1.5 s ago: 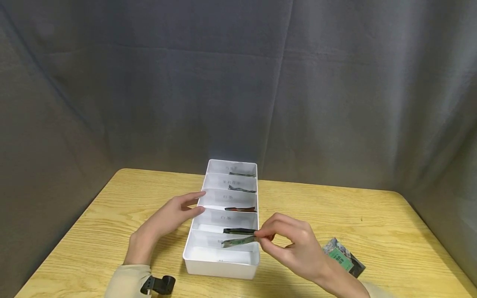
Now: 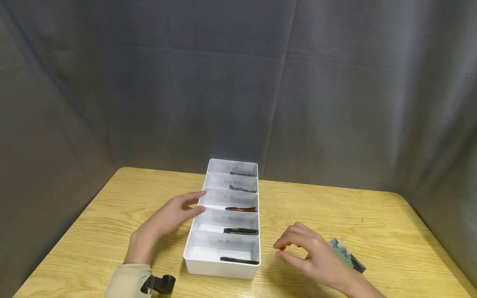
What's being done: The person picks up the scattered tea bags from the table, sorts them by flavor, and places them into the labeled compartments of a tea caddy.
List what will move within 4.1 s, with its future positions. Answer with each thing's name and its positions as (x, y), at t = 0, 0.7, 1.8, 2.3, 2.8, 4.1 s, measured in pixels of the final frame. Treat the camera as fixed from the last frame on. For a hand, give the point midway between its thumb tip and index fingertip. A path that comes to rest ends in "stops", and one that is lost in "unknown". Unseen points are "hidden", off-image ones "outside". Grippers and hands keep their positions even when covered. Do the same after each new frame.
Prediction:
green and black tea bag: (345, 259) (345, 259) (345, 259) (345, 259) (341, 263) (301, 238)
right hand: (274, 246) (315, 229) (331, 233) (332, 235) (334, 237) (311, 218)

